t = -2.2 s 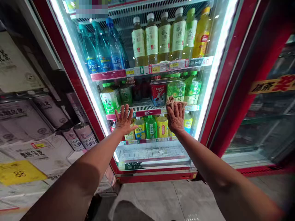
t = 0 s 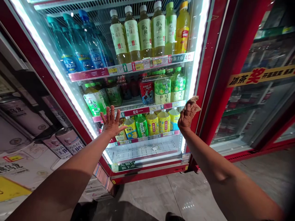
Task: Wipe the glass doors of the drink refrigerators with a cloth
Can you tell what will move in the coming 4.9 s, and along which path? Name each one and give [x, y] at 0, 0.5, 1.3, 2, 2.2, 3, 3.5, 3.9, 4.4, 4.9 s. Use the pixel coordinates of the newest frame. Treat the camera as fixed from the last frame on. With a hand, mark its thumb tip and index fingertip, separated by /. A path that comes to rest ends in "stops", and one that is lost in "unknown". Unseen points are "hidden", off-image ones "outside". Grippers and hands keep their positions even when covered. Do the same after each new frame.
beige cleaning cloth: [193, 105] [187, 111] [168, 115] [159, 112] [153, 118] [138, 120] [131, 122] [123, 122] [114, 124] [103, 125]
left hand: [126, 127]/[119, 108] [126, 127]/[119, 109] [125, 127]/[124, 112] [125, 127]/[125, 115] [125, 127]/[125, 116] [126, 127]/[124, 117] [122, 130]/[120, 118] [115, 134]/[111, 122] [106, 136]/[103, 125] [99, 139]/[91, 128]
right hand: [182, 112]/[188, 103] [177, 117]/[182, 108] [162, 124]/[159, 118] [154, 122]/[151, 115] [150, 126]/[145, 120] [138, 128]/[131, 123] [132, 131]/[124, 128] [125, 131]/[117, 126] [118, 132]/[108, 129] [109, 134]/[97, 132]

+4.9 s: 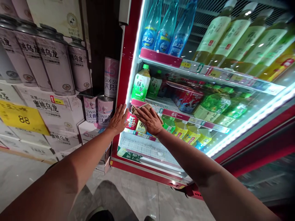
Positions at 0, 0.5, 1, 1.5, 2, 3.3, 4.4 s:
beige cleaning cloth: [142, 110] [135, 107] [127, 108] [132, 113] [138, 113] [160, 122] [188, 125]
left hand: [128, 121]/[129, 108] [124, 123]/[126, 113] [119, 125]/[122, 117] [120, 122]/[121, 112] [127, 123]/[124, 108] [138, 129]/[130, 109] [137, 128]/[128, 108]
right hand: [143, 122]/[135, 114] [135, 115]/[126, 109] [126, 116]/[117, 111] [127, 120]/[118, 115] [134, 121]/[125, 114] [159, 130]/[154, 124] [180, 132]/[180, 125]

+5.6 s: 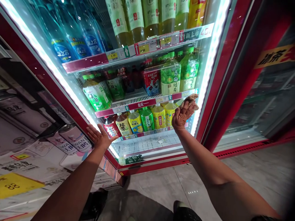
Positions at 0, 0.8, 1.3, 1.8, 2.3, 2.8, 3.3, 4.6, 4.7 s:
beige cleaning cloth: [189, 104] [214, 104] [208, 111] [201, 113] [189, 119] [180, 119] [166, 113] [138, 126] [136, 125]
left hand: [117, 135]/[97, 124] [118, 134]/[99, 126] [118, 134]/[99, 126] [118, 135]/[101, 127] [118, 136]/[101, 128] [118, 135]/[101, 128] [118, 136]/[103, 128] [118, 138]/[110, 130] [118, 138]/[109, 130]
right hand: [178, 108]/[187, 99] [207, 103]/[214, 98] [200, 107]/[208, 102] [191, 113]/[200, 109] [180, 119]/[190, 114] [170, 122]/[178, 115] [160, 125]/[158, 119] [138, 135]/[131, 132] [136, 133]/[128, 130]

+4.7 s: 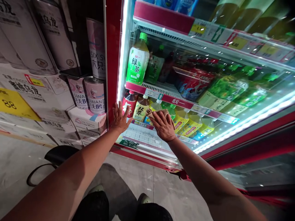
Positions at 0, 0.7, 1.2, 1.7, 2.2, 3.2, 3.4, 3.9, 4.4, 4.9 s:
beige cleaning cloth: [159, 117] [140, 111] [128, 107] [121, 103] [120, 107] [129, 122] [137, 117] [151, 121] [159, 127] [167, 131]
left hand: [132, 118]/[129, 105] [125, 122]/[128, 109] [118, 123]/[120, 112] [110, 114]/[108, 100] [111, 119]/[111, 105] [116, 125]/[116, 110] [119, 126]/[116, 110] [123, 126]/[115, 110] [125, 125]/[116, 109] [125, 125]/[115, 110]
right hand: [154, 124]/[149, 117] [139, 120]/[132, 112] [129, 115]/[119, 109] [118, 113]/[110, 107] [117, 116]/[109, 110] [130, 129]/[122, 124] [136, 126]/[128, 120] [149, 129]/[142, 123] [159, 134]/[152, 128] [164, 138]/[160, 132]

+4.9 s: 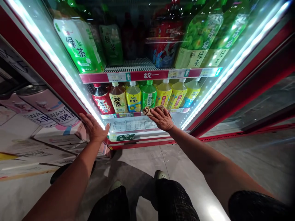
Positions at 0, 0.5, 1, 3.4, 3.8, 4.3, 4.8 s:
beige cleaning cloth: [154, 112] [159, 111] [166, 111] [192, 122] [195, 114] [189, 117] [185, 116]
left hand: [109, 124]/[88, 114] [121, 121]/[107, 109] [137, 118]/[133, 104] [139, 117]/[131, 107] [139, 117]/[130, 107] [139, 118]/[132, 108] [139, 120]/[135, 112]
right hand: [154, 119]/[147, 115] [155, 118]/[150, 114] [159, 118]/[158, 112] [195, 118]/[202, 117] [189, 114]/[198, 111] [184, 115]/[193, 113] [175, 116]/[185, 111]

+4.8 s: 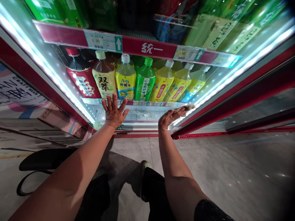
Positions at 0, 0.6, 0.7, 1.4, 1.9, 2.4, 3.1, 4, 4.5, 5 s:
beige cleaning cloth: [182, 110] [172, 110] [161, 110] [156, 105] [147, 103] [136, 102] [117, 108] [85, 104] [82, 111] [88, 116]
left hand: [129, 110]/[125, 99] [121, 116]/[123, 104] [120, 117]/[122, 104] [111, 121]/[110, 108] [108, 122]/[106, 109] [102, 123]/[96, 109] [97, 123]/[89, 109] [87, 124]/[75, 111] [81, 125]/[67, 115] [87, 126]/[79, 116]
right hand: [172, 110]/[183, 105] [157, 113]/[166, 106] [148, 116]/[154, 108] [145, 114]/[144, 107] [137, 113]/[135, 105] [128, 114]/[125, 107] [116, 118]/[108, 112] [87, 116]/[73, 109] [82, 120]/[71, 114] [89, 122]/[77, 118]

